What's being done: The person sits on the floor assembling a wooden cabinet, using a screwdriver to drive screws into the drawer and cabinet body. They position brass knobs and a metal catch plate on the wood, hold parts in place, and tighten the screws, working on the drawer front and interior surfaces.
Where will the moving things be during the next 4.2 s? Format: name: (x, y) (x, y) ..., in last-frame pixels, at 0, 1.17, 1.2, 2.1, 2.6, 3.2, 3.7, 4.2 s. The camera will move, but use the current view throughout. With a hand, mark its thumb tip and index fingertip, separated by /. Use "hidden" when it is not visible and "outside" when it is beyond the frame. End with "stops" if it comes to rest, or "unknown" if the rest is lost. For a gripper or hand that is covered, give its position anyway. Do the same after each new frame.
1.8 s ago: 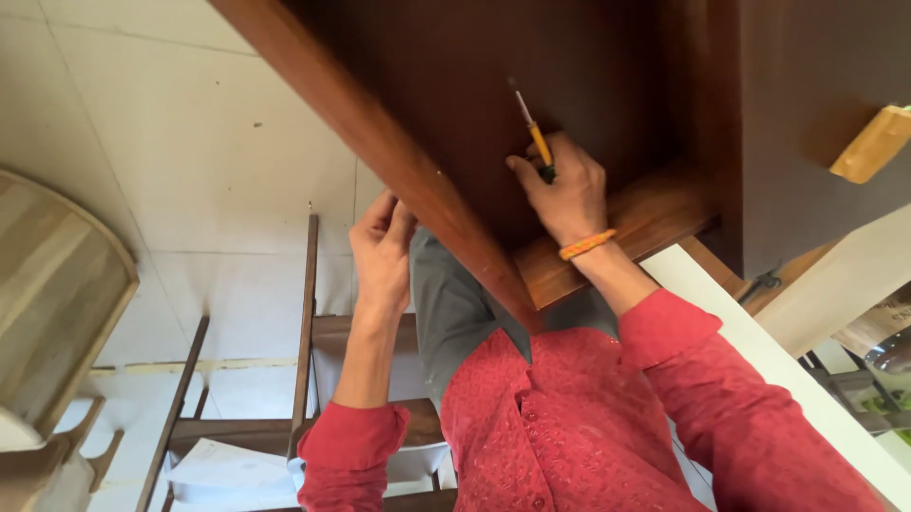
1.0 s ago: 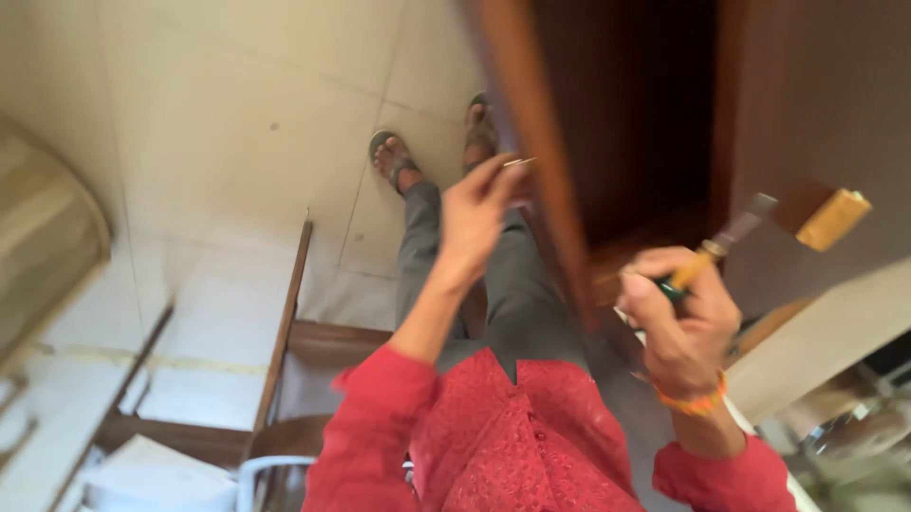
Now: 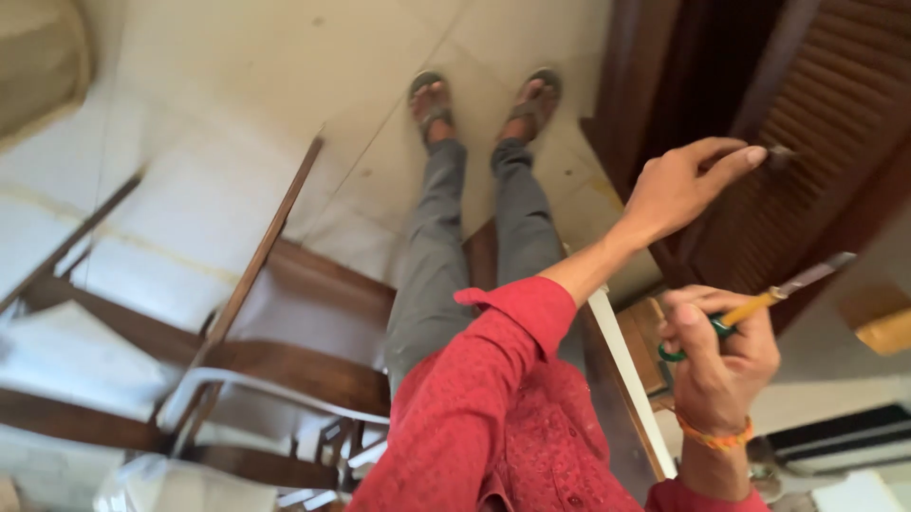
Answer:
green and yellow screwdriver: (747, 309) (642, 301) (645, 304) (624, 319) (621, 311) (620, 311) (616, 316) (623, 322)
large fluted wooden drawer with knob: (800, 142) hidden hidden outside stops
shallow fluted wooden drawer: (638, 78) (638, 78) (638, 78) (638, 78) (715, 32) (687, 68) (673, 90) (670, 128)
left hand: (754, 156)/(743, 146) (309, 130)/(304, 126) (307, 128)/(301, 124) (740, 142)/(770, 142) (751, 101)/(759, 94) (675, 100)/(687, 97) (641, 109)/(652, 103) (715, 93)/(725, 87)
right hand: (689, 308)/(696, 309) (652, 265)/(663, 273) (657, 269)/(667, 278) (654, 292)/(659, 307) (645, 293)/(656, 306) (644, 294)/(654, 307) (639, 298)/(649, 310) (649, 305)/(658, 317)

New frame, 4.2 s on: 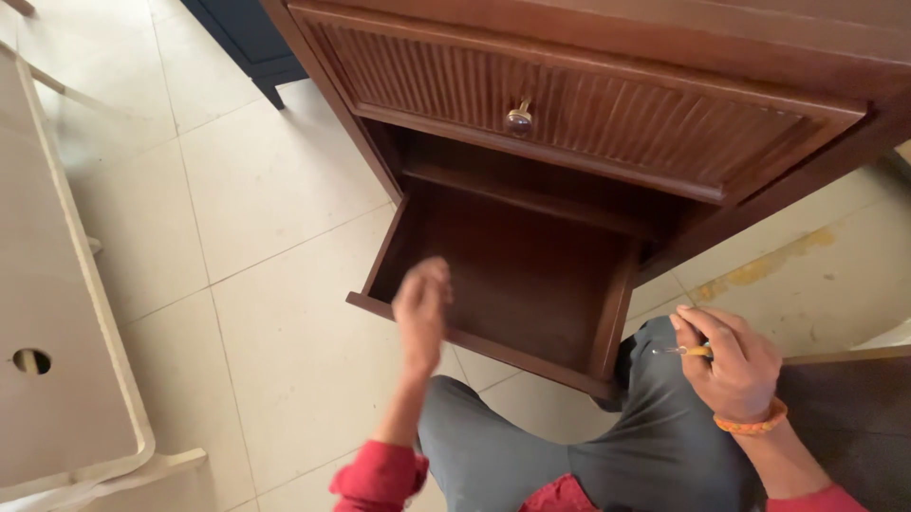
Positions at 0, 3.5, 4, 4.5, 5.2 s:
green and yellow screwdriver: (697, 351) (668, 334) (674, 339) (688, 322) (525, 281)
right hand: (677, 315)/(688, 309) (656, 305)/(665, 292) (662, 312)/(667, 297) (661, 294)/(667, 284) (517, 310)/(519, 303)

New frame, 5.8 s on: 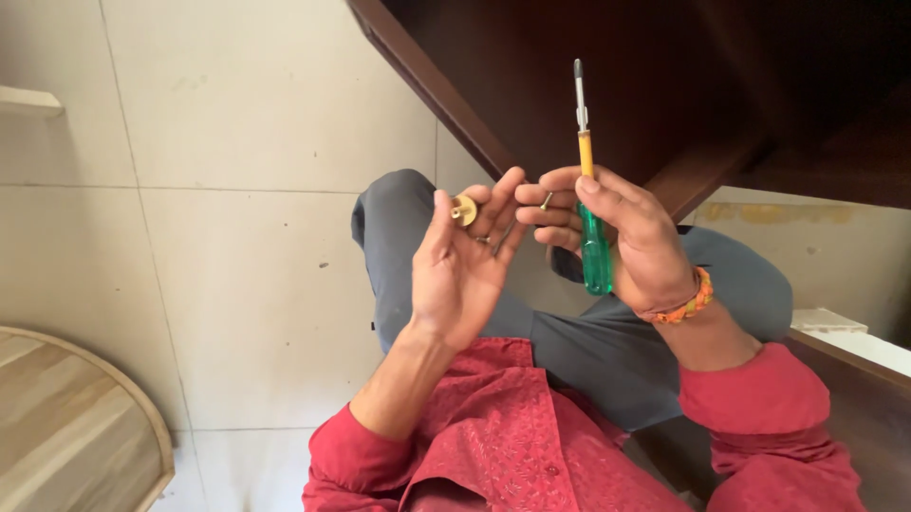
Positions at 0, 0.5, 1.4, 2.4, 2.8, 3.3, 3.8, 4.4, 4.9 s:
green and yellow screwdriver: (588, 174) (556, 210) (535, 211) (577, 115) (563, 119) (546, 122) (539, 117) (547, 133) (638, 54)
brass knob: (463, 210) (481, 200) (481, 203) (432, 210) hidden hidden hidden (451, 181) (452, 164)
small metal screw: (547, 201) (532, 212) (508, 231) (543, 144) (533, 148) (521, 152) (519, 150) hidden hidden
left hand: (435, 193)/(483, 197) (453, 184)/(501, 185) (451, 187)/(505, 176) (439, 208)/(446, 189) (435, 183)/(451, 180) (447, 185)/(451, 193) (458, 194)/(457, 198) (447, 180)/(456, 170) (444, 160)/(465, 160)
right hand: (589, 179)/(550, 179) (521, 230)/(517, 213) (518, 235)/(529, 220) (547, 149)/(549, 135) (544, 153)/(544, 143) (533, 151)/(525, 151) (528, 151)/(537, 140) (534, 161)/(523, 145) (656, 98)/(667, 57)

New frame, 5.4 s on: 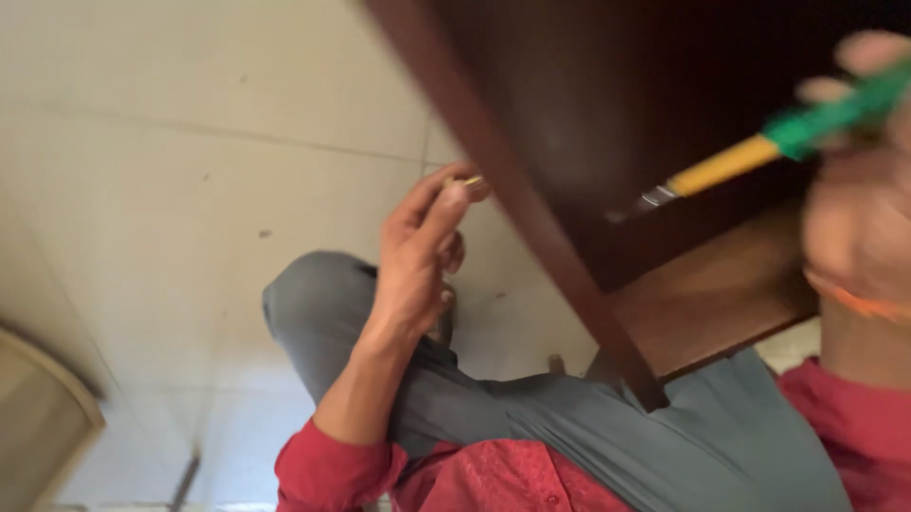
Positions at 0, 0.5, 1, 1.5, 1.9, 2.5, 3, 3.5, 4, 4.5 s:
green and yellow screwdriver: (747, 156) (695, 112) (669, 114) (673, 56) (684, 28) (685, 25) (706, 7) (688, 13) (710, 5) outside
brass knob: (463, 183) (471, 180) (479, 176) (488, 172) (482, 166) (470, 170) (472, 157) (481, 153) (485, 155) (480, 161)
small metal screw: hidden (574, 178) (555, 181) hidden hidden hidden hidden hidden hidden hidden
left hand: (456, 189)/(471, 167) (470, 193)/(477, 207) (475, 202)/(479, 209) (460, 176)/(492, 161) (448, 177)/(493, 155) (457, 187)/(478, 151) (478, 184)/(465, 130) (468, 172)/(475, 130) (481, 181)/(479, 133) (459, 177)/(469, 132)
right hand: (903, 124)/(895, 98) (855, 37)/(829, 24) (806, 38)/(799, 22) (760, 29)/(756, 5) (760, 25)/outside (764, 24)/(756, 6) outside outside outside outside

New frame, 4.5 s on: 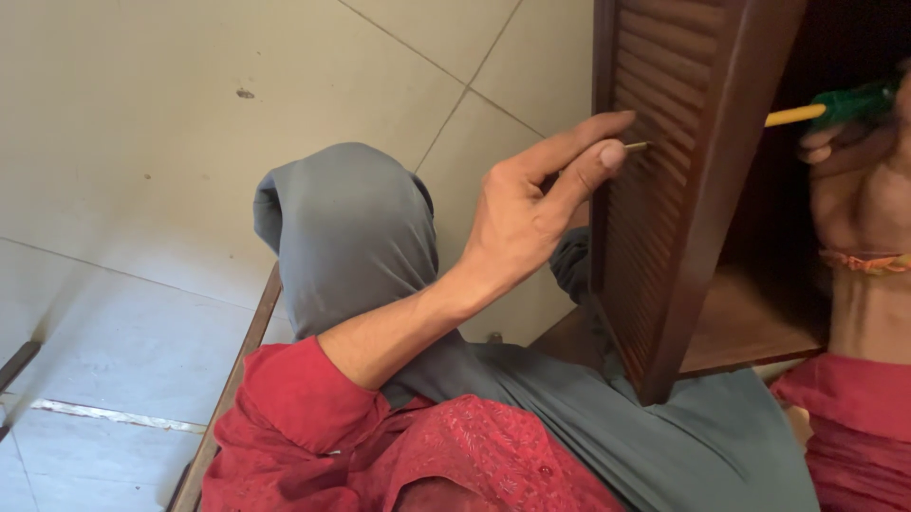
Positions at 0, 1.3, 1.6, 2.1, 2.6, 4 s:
green and yellow screwdriver: (811, 111) (818, 97) (808, 102) (792, 98) (777, 87) (789, 85)
brass knob: (628, 148) (620, 138) (621, 138) (615, 137) (598, 135) (611, 131)
left hand: (611, 155)/(618, 116) (606, 152)/(605, 109) (604, 142)/(594, 105) (610, 151)/(604, 125) (594, 136)/(593, 119) (597, 131)/(598, 122)
right hand: (904, 113)/(868, 113) outside/(864, 121) outside/(855, 125) outside outside/(898, 48) outside/(906, 53)

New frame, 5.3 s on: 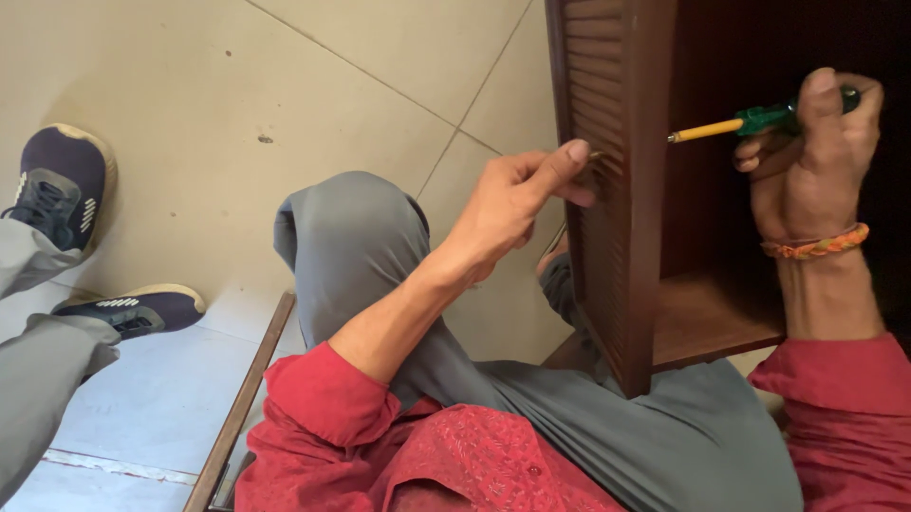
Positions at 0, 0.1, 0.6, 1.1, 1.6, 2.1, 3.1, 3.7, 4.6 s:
green and yellow screwdriver: (733, 125) (733, 129) (698, 142) (676, 151) (668, 164) (674, 162) (671, 168) (671, 180) (657, 182)
brass knob: (587, 156) (584, 158) (561, 177) (555, 173) (555, 189) hidden hidden hidden (547, 190)
left hand: (574, 148)/(579, 175) (580, 160)/(581, 173) (558, 168)/(569, 193) (557, 185)/(562, 144) (561, 176)/(563, 208) (554, 196)/(552, 220) (547, 208)/(546, 229) (545, 217)/(541, 230) (560, 198)/(554, 209)
right hand: (827, 91)/(819, 93) (827, 90)/(819, 94) (726, 136)/(755, 112) (686, 161)/(717, 136) (659, 175)/(706, 154) (662, 171)/(706, 139) (653, 177)/(699, 147) (644, 193)/(730, 184) (655, 194)/(710, 198)

